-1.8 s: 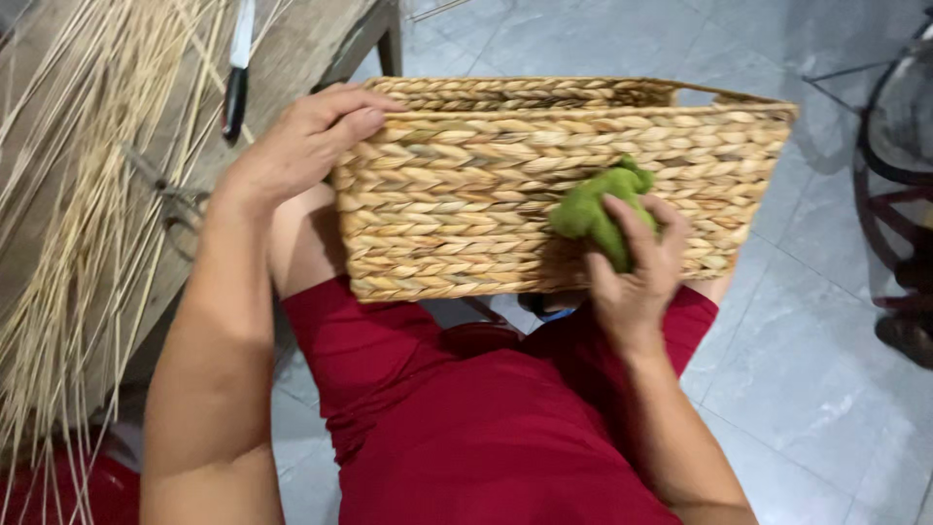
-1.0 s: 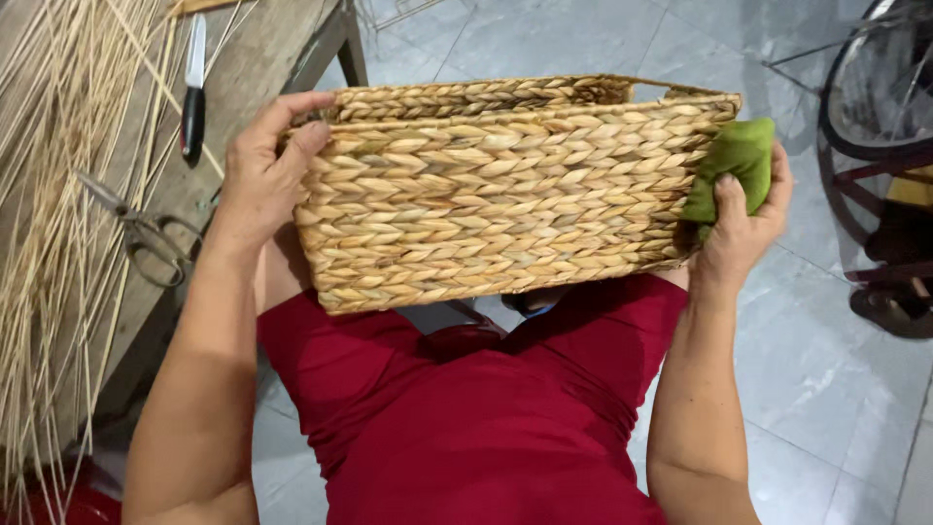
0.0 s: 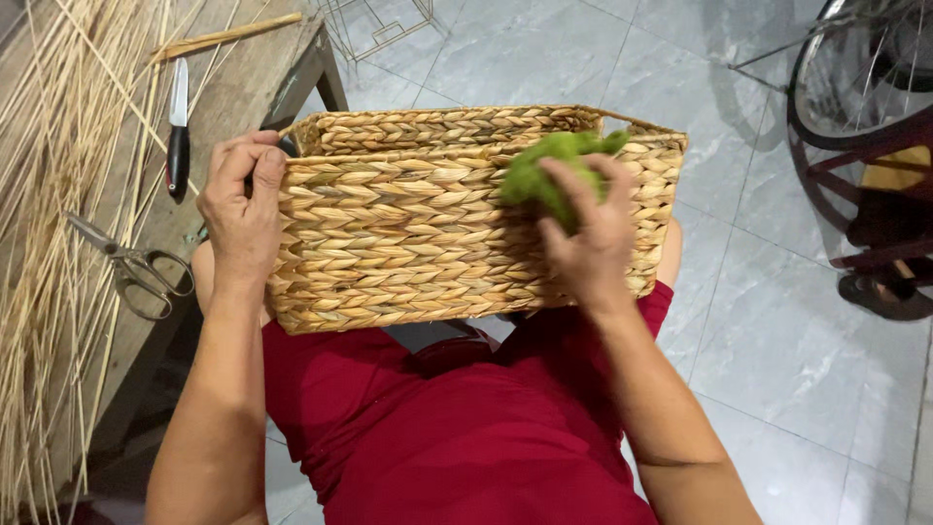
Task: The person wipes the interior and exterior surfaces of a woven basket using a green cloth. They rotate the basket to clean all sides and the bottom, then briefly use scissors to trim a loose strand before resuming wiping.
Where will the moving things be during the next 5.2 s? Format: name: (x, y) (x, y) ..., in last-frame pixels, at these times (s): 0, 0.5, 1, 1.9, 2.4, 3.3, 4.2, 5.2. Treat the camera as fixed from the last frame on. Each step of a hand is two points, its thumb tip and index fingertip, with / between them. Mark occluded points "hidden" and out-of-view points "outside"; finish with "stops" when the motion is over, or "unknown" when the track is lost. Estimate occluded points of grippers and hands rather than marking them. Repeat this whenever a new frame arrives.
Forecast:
woven rectangular basket: (474, 222) (472, 215) (457, 220) (448, 231) (452, 235) (458, 221) (468, 217) (476, 220)
green cloth: (554, 172) (582, 173) (527, 175) (408, 214) (355, 259) (339, 327) (575, 271) (532, 215)
left hand: (276, 152)/(277, 157) (268, 155)/(279, 157) (238, 158)/(262, 153) (206, 161)/(279, 173) (227, 162)/(281, 172) (259, 161)/(268, 154) (402, 157)/(401, 145) (465, 154)/(452, 155)
right hand: (551, 223)/(556, 167) (576, 200)/(592, 156) (517, 214)/(515, 163) (425, 255)/(390, 212) (370, 302)/(334, 261) (366, 357)/(322, 342) (564, 306)/(572, 266) (534, 252)/(541, 203)

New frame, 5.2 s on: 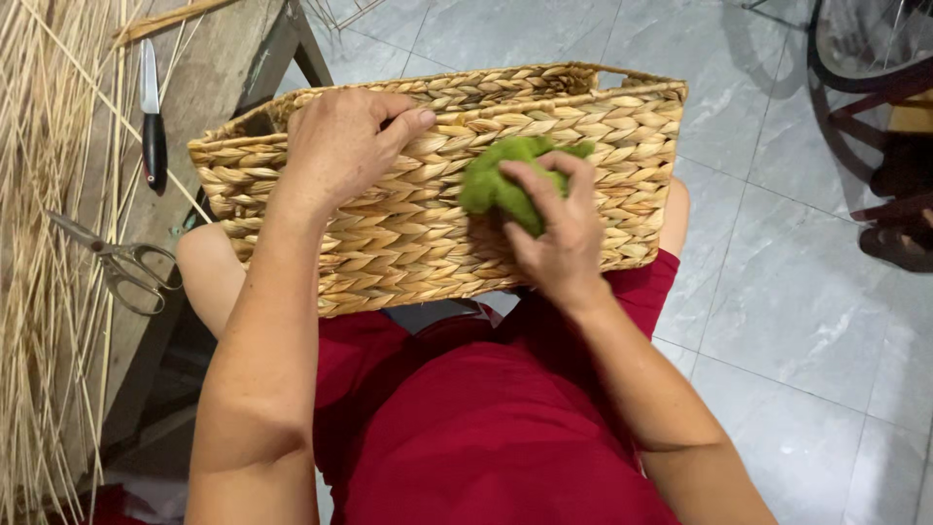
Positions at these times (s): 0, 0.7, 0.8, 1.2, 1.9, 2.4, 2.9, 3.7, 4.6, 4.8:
woven rectangular basket: (452, 190) (444, 185) (442, 185) (439, 179) (435, 192) (439, 200) (534, 107) (492, 212) (433, 258) (426, 257)
green cloth: (513, 181) (541, 239) (478, 257) (567, 260) (596, 215) (714, 214) (770, 190) (647, 310) (264, 326) (220, 312)
left hand: (433, 116)/(421, 117) (431, 109)/(413, 118) (429, 108)/(412, 116) (425, 106)/(410, 115) (422, 114)/(421, 112) (666, 95)/(637, 99) outside (148, 136)/(225, 169) (156, 131)/(226, 181) (147, 131)/(225, 177)
right hand: (519, 221)/(520, 167) (535, 276)/(536, 229) (486, 296)/(475, 247) (569, 298)/(557, 256) (596, 244)/(603, 197) (717, 213)/(747, 168) (788, 166)/(768, 107) (643, 301)/(651, 253) (325, 354)/(259, 312) (285, 339)/(170, 312)

